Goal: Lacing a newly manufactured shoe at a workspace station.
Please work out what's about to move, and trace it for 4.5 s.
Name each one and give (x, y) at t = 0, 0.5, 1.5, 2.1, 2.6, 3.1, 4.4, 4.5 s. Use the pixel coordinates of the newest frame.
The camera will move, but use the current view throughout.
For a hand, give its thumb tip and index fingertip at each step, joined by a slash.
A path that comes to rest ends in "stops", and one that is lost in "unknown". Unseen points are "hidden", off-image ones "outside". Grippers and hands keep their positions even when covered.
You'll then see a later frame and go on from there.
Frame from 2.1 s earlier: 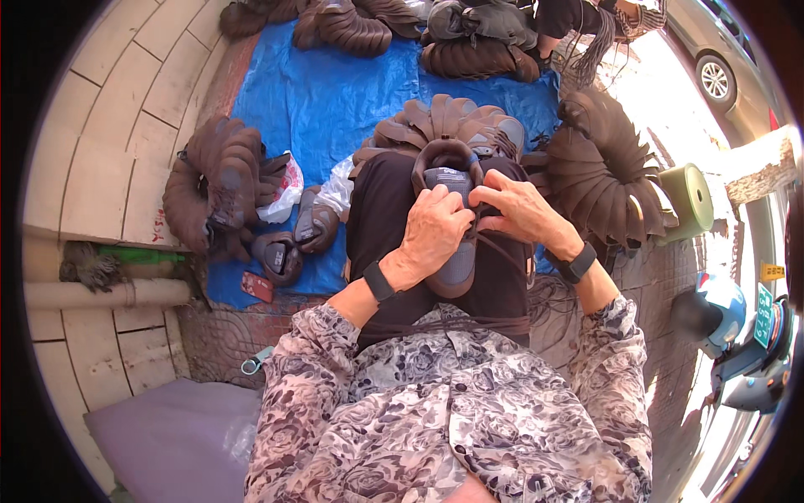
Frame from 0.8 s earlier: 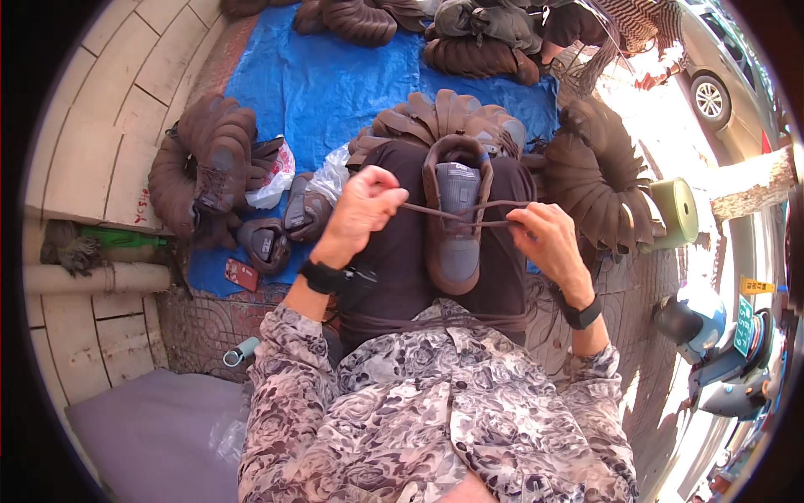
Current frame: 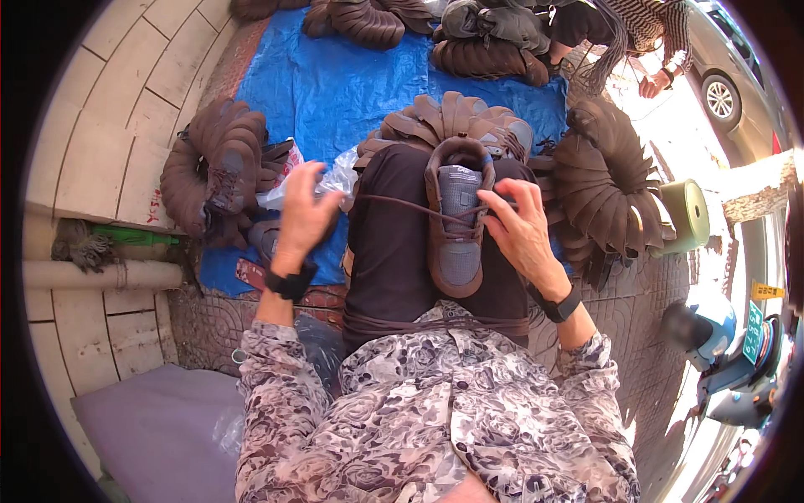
left hand: (335, 192)/(324, 170) (435, 229)/(429, 219) (245, 216)/(246, 213) (461, 182)/(464, 183) (481, 202)/(484, 203) (430, 219)/(432, 222) stops
right hand: (492, 218)/(491, 199) (492, 216)/(499, 209) (611, 250)/(615, 252) (492, 221)/(488, 219) (491, 218)/(495, 210) (462, 220)/(459, 204) (575, 168)/(579, 149) (546, 175)/(546, 148)

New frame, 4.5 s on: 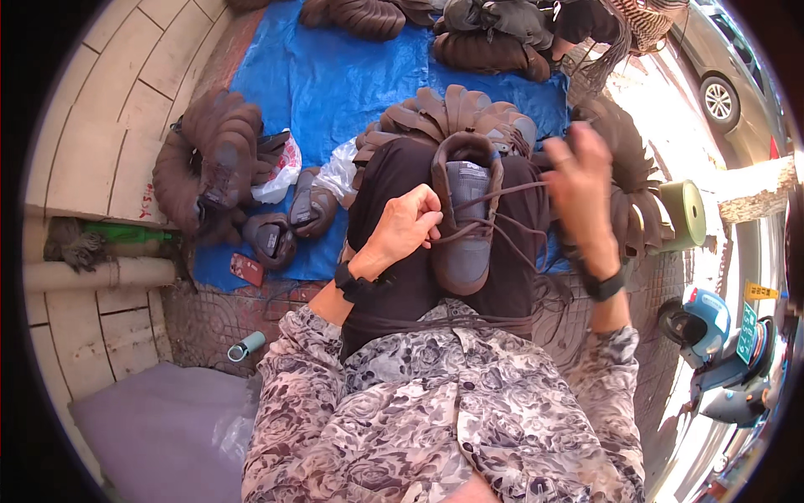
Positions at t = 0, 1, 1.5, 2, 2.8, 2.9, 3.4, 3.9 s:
brown shoelace: (470, 225) (486, 225) (485, 229) (475, 224) (471, 213) stops
left hand: (437, 214)/(436, 215) (482, 211)/(483, 206) (482, 211)/(484, 205) (462, 207)/(459, 207) (410, 179)/(407, 158) (347, 164)/(343, 149) (414, 198)/(410, 164) (266, 235)/(267, 228)
right hand: (552, 174)/(554, 147) (499, 217)/(489, 182) (494, 225)/(487, 184) (503, 214)/(507, 179) (540, 210)/(539, 197) (525, 217)/(530, 207) (488, 201)/(488, 183) (645, 220)/(641, 212)

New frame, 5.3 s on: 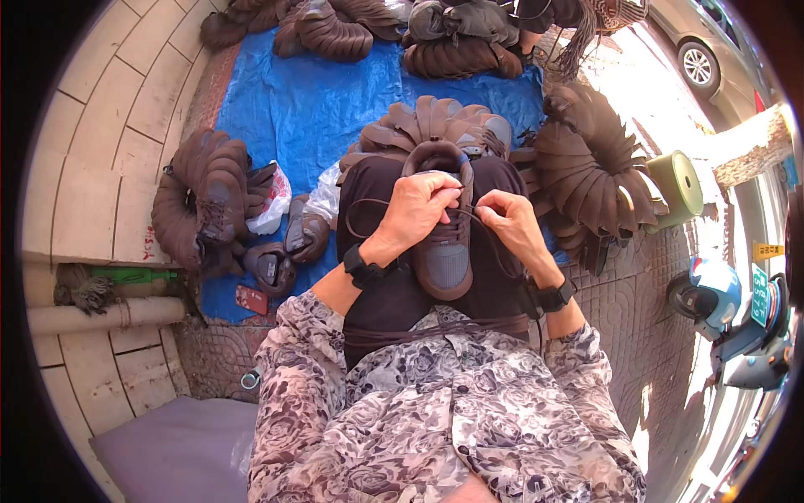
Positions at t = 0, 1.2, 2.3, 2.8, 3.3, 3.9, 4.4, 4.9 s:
brown shoelace: (446, 225) (428, 225) (457, 224) (442, 221) hidden hidden (437, 225) (441, 224)
left hand: (453, 188)/(460, 185) (413, 214)/(408, 213) (453, 199)/(458, 190) (425, 203)/(423, 199) (421, 200)/(418, 193) (429, 183)/(435, 173) (428, 202)/(440, 167) (431, 202)/(441, 168)
right hand: (480, 210)/(479, 211) (443, 223)/(428, 200) (478, 207)/(464, 172) (461, 209)/(452, 185) (428, 253)/(440, 249) (442, 231)/(443, 226) (454, 207)/(456, 202) (451, 205)/(452, 199)

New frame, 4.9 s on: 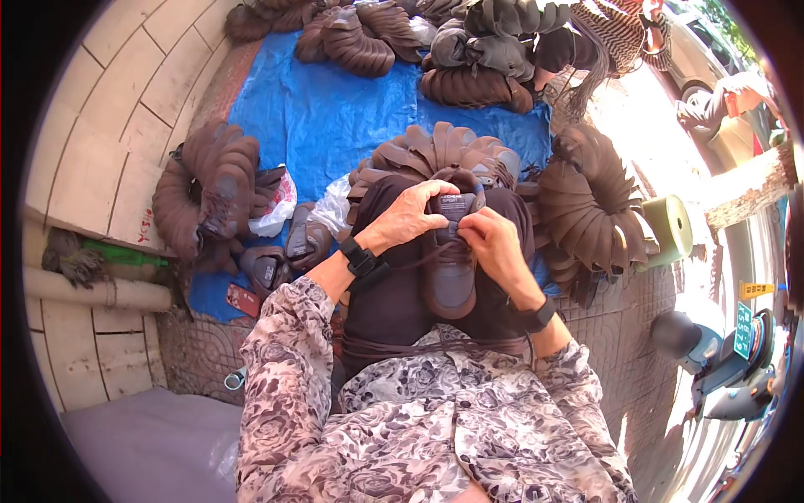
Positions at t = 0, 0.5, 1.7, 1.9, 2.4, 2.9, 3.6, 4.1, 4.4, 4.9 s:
left hand: (443, 225)/(456, 194) (441, 222)/(453, 186) (439, 225)/(441, 224) (437, 226)/(435, 223) (440, 224)/(441, 220) (441, 228)/(445, 221) (326, 175)/(337, 184) (374, 220)/(371, 213) (425, 226)/(422, 211) (405, 217)/(397, 208)
right hand: (462, 229)/(464, 224) (463, 231)/(461, 225) (432, 276)/(438, 272) (435, 277)/(437, 271) (470, 239)/(471, 229) (478, 216)/(481, 214) (468, 219)/(475, 209) (491, 248)/(492, 235) (491, 238)/(493, 222) (485, 223)/(491, 231)

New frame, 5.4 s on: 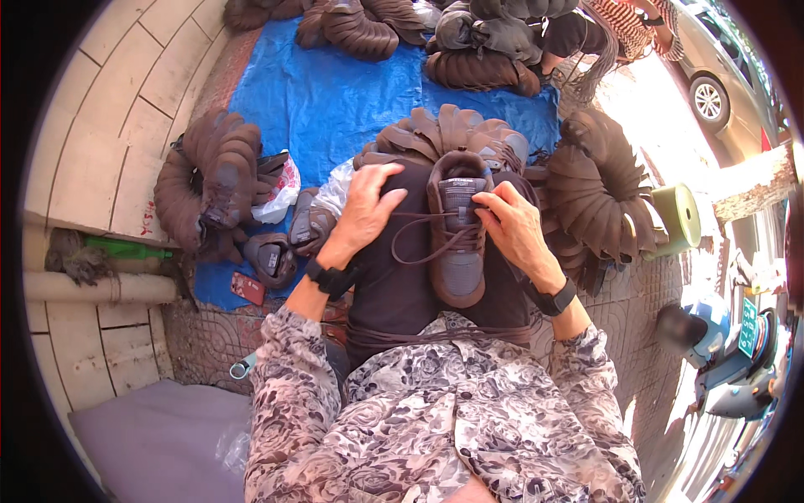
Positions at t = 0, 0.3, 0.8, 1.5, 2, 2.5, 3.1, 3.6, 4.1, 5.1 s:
left hand: (402, 191)/(400, 171) (440, 190)/(442, 181) (431, 191)/(438, 183) (423, 210)/(402, 222) (438, 210)/(431, 235) (386, 232)/(383, 231) (442, 216)/(432, 208) (448, 218)/(436, 218) (344, 226)/(345, 222) (416, 165)/(421, 156)
right hand: (482, 212)/(481, 200) (517, 198)/(523, 196) (579, 202)/(584, 207) (472, 210)/(480, 200) (479, 217)/(481, 208) (518, 213)/(520, 212) (476, 223)/(476, 205) (474, 218)/(476, 213) (528, 227)/(529, 221) (496, 210)/(493, 202)

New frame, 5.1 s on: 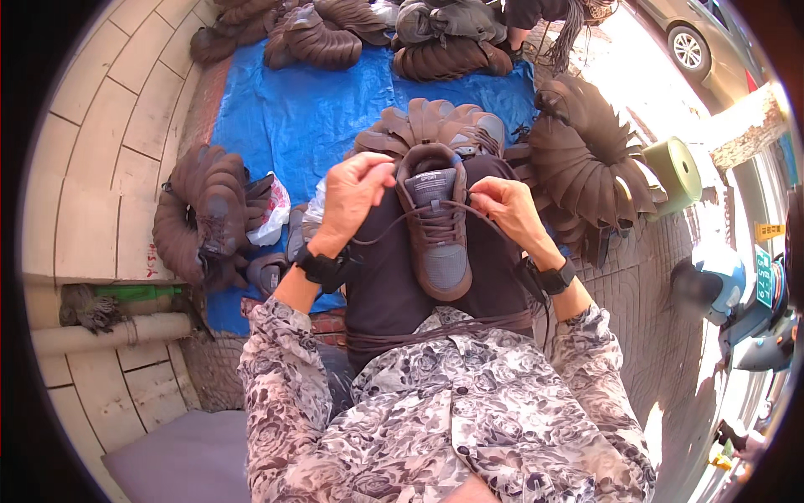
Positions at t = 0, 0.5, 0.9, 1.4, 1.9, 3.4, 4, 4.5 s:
brown shoelace: (437, 219) (443, 224) (440, 221) (438, 221) (438, 220) (454, 221) (439, 212) (434, 207)
left hand: (384, 166)/(388, 157) (456, 178)/(456, 183) (400, 206)/(399, 206) (408, 205)/(406, 204) (407, 203)/(410, 202) (453, 190)/(454, 185) (388, 178)/(386, 178) (269, 175)/(261, 174)
right hand: (474, 197)/(471, 190) (474, 194)/(475, 188) (446, 195)/(443, 180) (440, 206)/(428, 186) (435, 200)/(426, 189) (476, 194)/(460, 165) (461, 188)/(458, 170) (458, 185)/(466, 170)

